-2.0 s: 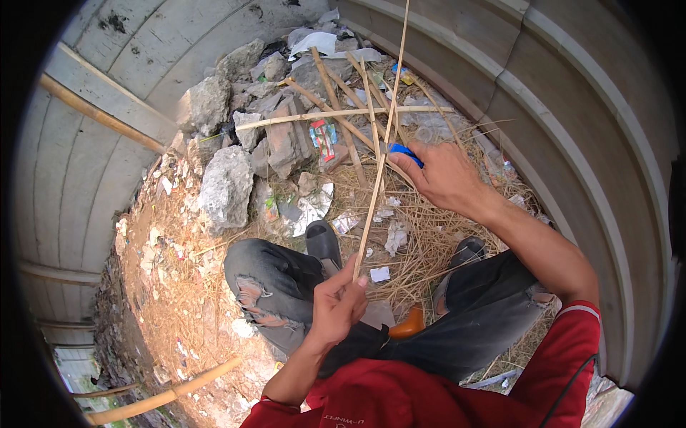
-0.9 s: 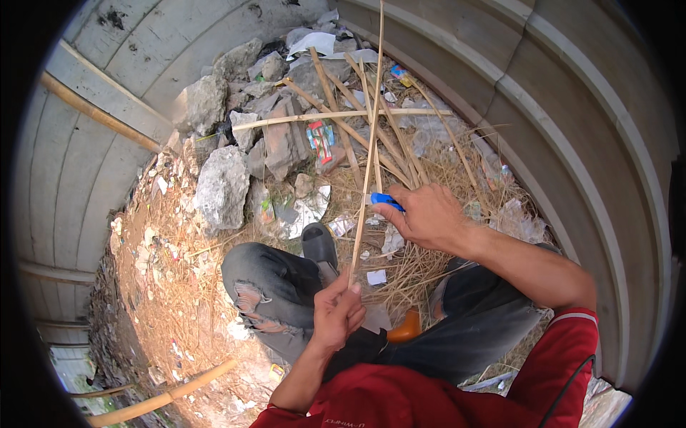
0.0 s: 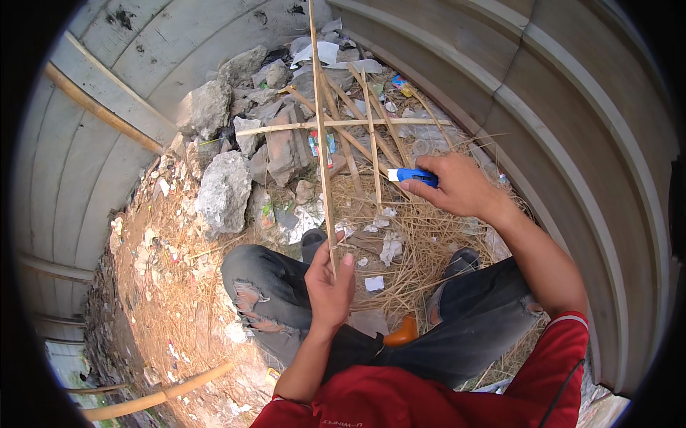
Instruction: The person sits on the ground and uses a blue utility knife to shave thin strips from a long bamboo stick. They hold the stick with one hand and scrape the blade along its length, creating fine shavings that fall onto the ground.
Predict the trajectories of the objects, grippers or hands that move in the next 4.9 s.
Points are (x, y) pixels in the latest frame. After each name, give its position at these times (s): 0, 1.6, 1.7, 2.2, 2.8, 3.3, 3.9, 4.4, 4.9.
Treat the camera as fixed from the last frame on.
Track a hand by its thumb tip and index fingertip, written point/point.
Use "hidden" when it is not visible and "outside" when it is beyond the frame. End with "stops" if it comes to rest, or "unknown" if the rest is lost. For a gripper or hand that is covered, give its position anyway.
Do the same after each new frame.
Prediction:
long thin bamboo stick: (323, 144) (371, 136) (370, 135) (389, 153) (364, 138) (422, 174) (372, 148) (414, 181) (408, 185)
blue utility knife: (416, 177) (386, 229) (374, 257) (401, 186) (371, 245) (464, 110) (383, 243) (439, 134) (479, 121)
left hand: (343, 256)/(343, 235) (370, 281)/(364, 259) (370, 275)/(369, 259) (373, 290)/(365, 271) (359, 269)/(349, 252) (382, 329)/(377, 307) (367, 290)/(358, 269) (378, 334)/(373, 314) (366, 346)/(362, 327)
right hand: (408, 184)/(429, 180) (379, 237)/(398, 232) (371, 269)/(385, 256) (391, 195)/(412, 193) (366, 256)/(382, 240) (459, 112)/(467, 130) (379, 254)/(394, 240) (430, 136)/(445, 151) (468, 99)/(461, 118)

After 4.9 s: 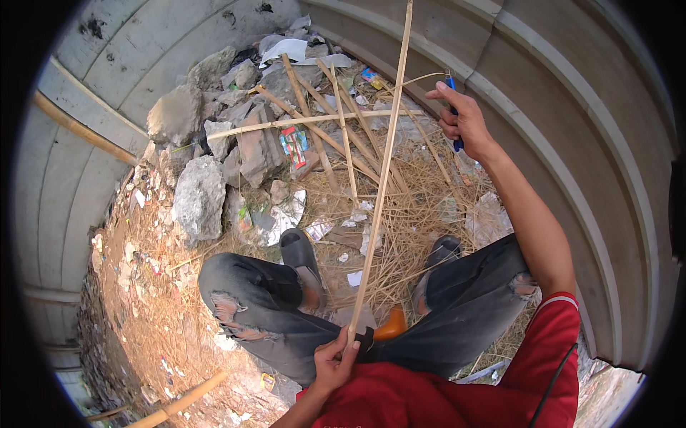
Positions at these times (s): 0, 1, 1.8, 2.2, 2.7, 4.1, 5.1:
long thin bamboo stick: (384, 177) (400, 160) (385, 164) (357, 165) (380, 203) (355, 192) (352, 201)
blue utility knife: (453, 107) (421, 131) (412, 139) (375, 212) (434, 98) (372, 219) (365, 233)
left hand: (356, 344)/(349, 325) (378, 142)/(373, 134) (373, 216)/(376, 192) (347, 223)/(350, 197) (353, 279)/(361, 256) (345, 239)/(351, 213) (335, 251)/(354, 232)
right hand: (442, 86)/(435, 106) (398, 137)/(407, 152) (396, 145)/(409, 160) (369, 225)/(389, 213) (423, 95)/(437, 116) (365, 229)/(388, 220) (359, 241)/(381, 234)

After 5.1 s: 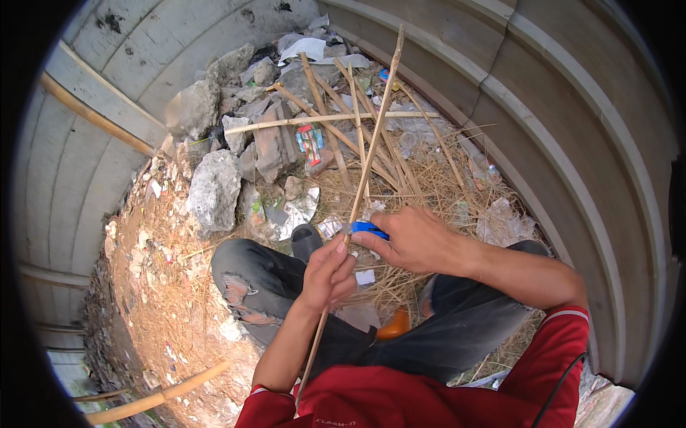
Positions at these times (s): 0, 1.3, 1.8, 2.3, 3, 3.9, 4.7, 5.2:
long thin bamboo stick: (359, 198) (389, 215) (366, 215) (423, 196) (365, 163) (385, 175) (406, 179) (419, 190)
blue utility knife: (370, 229) (452, 110) (385, 191) (484, 105) (374, 225) (417, 115) (452, 104) (465, 112)
left hand: (341, 245)/(359, 228) (346, 302)/(360, 283) (342, 274)/(357, 254) (349, 324)/(362, 315) (337, 269)/(354, 251) (346, 295)/(365, 279) (348, 314)/(368, 297) (345, 320)/(360, 305)
right hand: (363, 236)/(386, 231) (434, 106)/(430, 122) (365, 203)/(379, 216) (467, 83)/(460, 100) (367, 234)/(392, 232) (402, 116)/(418, 130) (433, 110)/(431, 94) (450, 127)/(453, 123)

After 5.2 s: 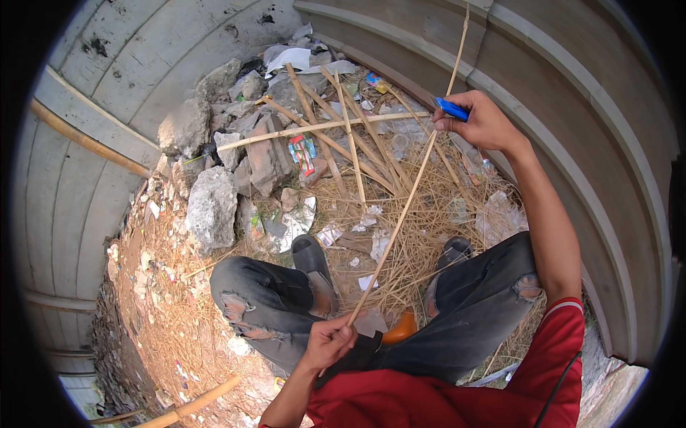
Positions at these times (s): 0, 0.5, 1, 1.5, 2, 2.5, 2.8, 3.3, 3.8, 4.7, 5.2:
long thin bamboo stick: (413, 193) (414, 200) (425, 204) (385, 182) (377, 172) (367, 166) (361, 164) (428, 194) (348, 161) (368, 172) (421, 174)
blue utility knife: (453, 109) (442, 125) (494, 73) (409, 143) (389, 189) (385, 178) (374, 203) (372, 221) (370, 240) (389, 154) (479, 106)
left hand: (348, 328)/(363, 312) (348, 329)/(358, 314) (352, 331)/(360, 317) (347, 305)/(367, 290) (355, 294)/(366, 276) (350, 284)/(360, 269) (345, 285)/(356, 269) (356, 346)/(361, 331) (349, 279)/(355, 263) (355, 306)/(361, 289) (371, 339)/(373, 319)
right hand: (440, 126)/(442, 121) (439, 151)/(446, 141) (468, 70)/(474, 77) (385, 159)/(401, 173) (374, 202)/(401, 205) (369, 210)/(394, 206) (364, 212)/(391, 212) (465, 81)/(473, 112) (365, 251)/(384, 242) (380, 157)/(403, 167) (474, 80)/(466, 111)

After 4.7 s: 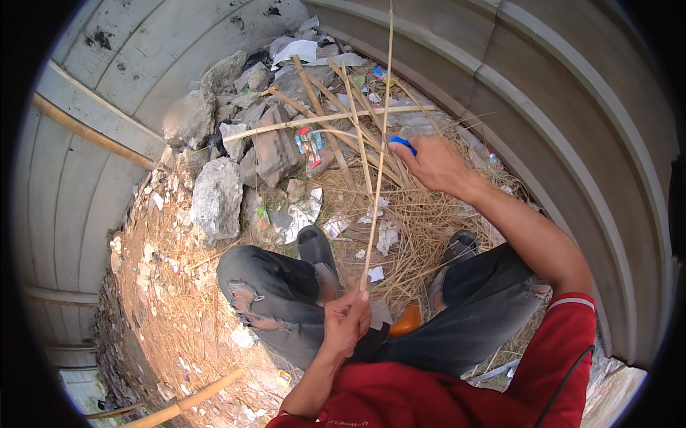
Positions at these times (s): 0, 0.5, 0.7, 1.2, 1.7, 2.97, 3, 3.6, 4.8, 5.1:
long thin bamboo stick: (382, 160) (433, 165) (411, 158) (369, 139) (367, 141) (376, 166) (369, 159) (422, 168) (377, 168) (356, 167)
blue utility knife: (403, 143) (492, 100) (439, 111) (385, 227) (381, 243) (386, 214) (380, 231) hidden (398, 183) (375, 231)
left hand: (365, 295)/(372, 278) (380, 329)/(382, 309) (381, 308)/(381, 288) (369, 263)/(367, 246) (369, 266)/(364, 250) (366, 296)/(358, 278) (365, 292)/(357, 274) (379, 330)/(374, 312) (368, 261)/(375, 248) (355, 250)/(364, 240)
right hand: (394, 146)/(416, 158) (488, 75)/(480, 105) (438, 117)/(449, 133) (382, 237)/(401, 222) (378, 253)/(399, 241) (381, 221)/(404, 220) (374, 239)/(395, 233) (456, 85)/(468, 111) (381, 199)/(399, 195) (372, 240)/(395, 231)

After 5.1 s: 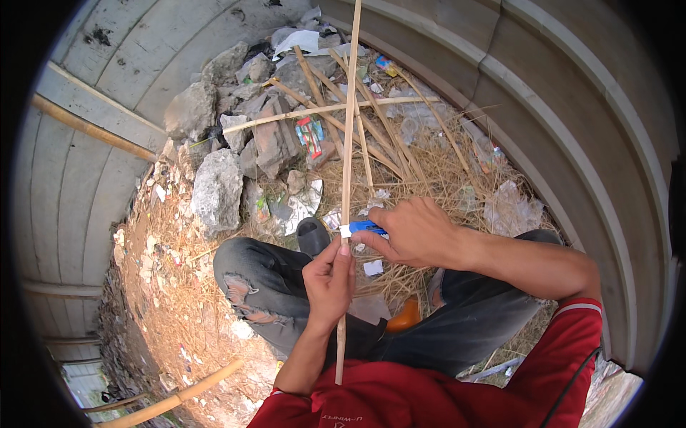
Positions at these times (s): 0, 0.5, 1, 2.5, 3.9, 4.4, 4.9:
long thin bamboo stick: (347, 163) (351, 166) (391, 178) (363, 175) (351, 172) (353, 184) (389, 175)
blue utility knife: (367, 228) (365, 232) hidden (390, 152) (370, 185) (366, 207) (488, 95)
left hand: (346, 248)/(356, 236) (343, 260)/(352, 247) (349, 307)/(359, 299) (348, 245)/(354, 228) (338, 205)/(354, 188) (330, 226)/(353, 216) (343, 246)/(367, 235)
right hand: (363, 237)/(387, 228) (359, 245)/(380, 233) (465, 76)/(466, 104) (383, 152)/(408, 154) (364, 195)/(388, 191) (360, 220)/(380, 209) (478, 65)/(470, 93)

